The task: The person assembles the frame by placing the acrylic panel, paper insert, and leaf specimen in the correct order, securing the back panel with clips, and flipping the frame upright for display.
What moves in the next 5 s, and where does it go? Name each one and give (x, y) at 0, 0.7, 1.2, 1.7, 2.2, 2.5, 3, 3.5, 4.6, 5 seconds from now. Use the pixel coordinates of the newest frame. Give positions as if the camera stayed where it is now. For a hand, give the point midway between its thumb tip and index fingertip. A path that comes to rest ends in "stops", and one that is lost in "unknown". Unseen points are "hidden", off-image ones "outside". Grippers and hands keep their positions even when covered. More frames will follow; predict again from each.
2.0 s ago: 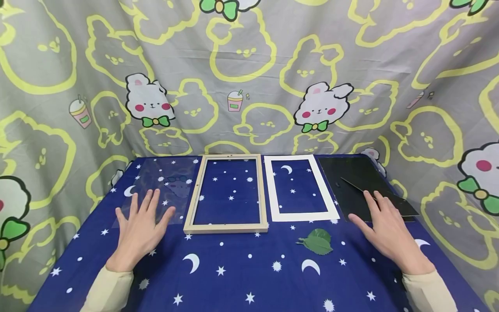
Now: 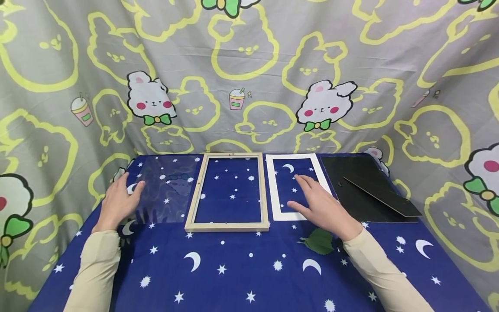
left hand: (131, 177) (130, 187) (130, 194) (128, 199) (128, 205) stops
right hand: (293, 190) (277, 197) (271, 203) (268, 209) (265, 218) stops

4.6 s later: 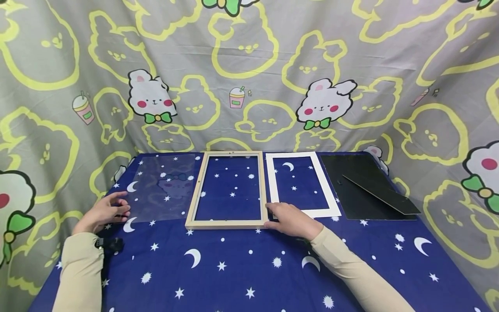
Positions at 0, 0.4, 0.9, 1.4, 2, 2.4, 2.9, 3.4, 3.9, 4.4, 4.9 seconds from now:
clear acrylic panel: (162, 185) (162, 185) (162, 185) (161, 186) (160, 184) (155, 181) (158, 179) (160, 179) (160, 179) (173, 179) (185, 174)
left hand: (126, 202) (127, 201) (125, 203) (121, 205) (119, 202) (117, 195) (121, 187) (124, 189) (122, 189) (135, 184) (149, 180)

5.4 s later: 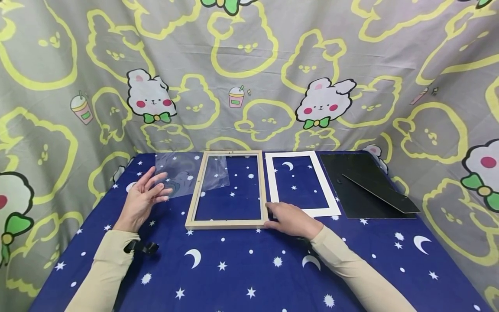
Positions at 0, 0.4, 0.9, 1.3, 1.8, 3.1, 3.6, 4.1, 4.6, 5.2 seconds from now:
clear acrylic panel: (192, 173) (201, 173) (208, 175) (217, 180) (225, 181) (229, 184) stops
left hand: (156, 176) (166, 173) (173, 177) (182, 184) (190, 187) (196, 191) stops

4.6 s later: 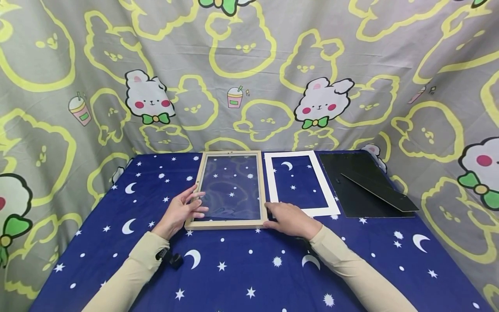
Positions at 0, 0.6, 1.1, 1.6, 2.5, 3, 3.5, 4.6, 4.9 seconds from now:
right hand: (264, 217) (264, 218) (264, 218) (264, 218) (264, 219) (264, 218) (264, 220) (264, 216) (270, 209)

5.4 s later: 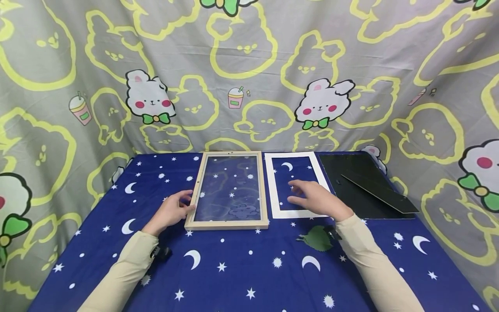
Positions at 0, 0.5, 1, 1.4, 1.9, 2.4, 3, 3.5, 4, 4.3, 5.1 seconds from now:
white paper mat insert: (299, 184) (299, 184) (299, 184) (299, 184) (299, 184) (298, 183) (298, 180) (300, 176) (302, 171) (305, 167) (302, 162)
right hand: (290, 192) (315, 182) (326, 184) (329, 191) (329, 193) (331, 191) (329, 186) (332, 180) (334, 177) (337, 174) (335, 169)

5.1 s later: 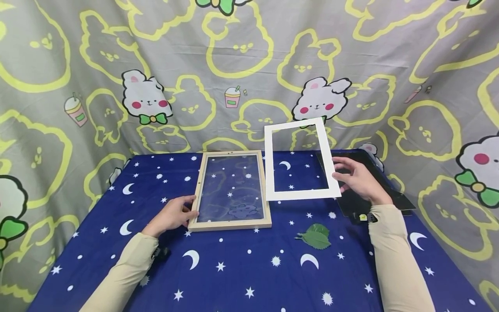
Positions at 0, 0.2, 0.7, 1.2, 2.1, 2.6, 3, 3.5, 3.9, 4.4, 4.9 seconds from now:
clear acrylic panel: (232, 187) (233, 187) (238, 187) (240, 187) (246, 187) stops
wooden picture frame: (232, 189) (233, 189) (238, 189) (240, 189) (246, 188) (250, 188) stops
white paper mat insert: (299, 160) (298, 160) (292, 156) (289, 157) (286, 155) (282, 157) (275, 161) (264, 167) (257, 172) (253, 176) (253, 181)
left hand: (196, 207) (199, 207) (204, 206) (206, 206) (212, 205) (216, 205) (217, 191) (224, 193) (223, 198) (221, 198) (220, 201)
right hand: (333, 167) (330, 166) (327, 164) (323, 165) (320, 164) (317, 165) (309, 167) (298, 172) (291, 176) (286, 185) (285, 196)

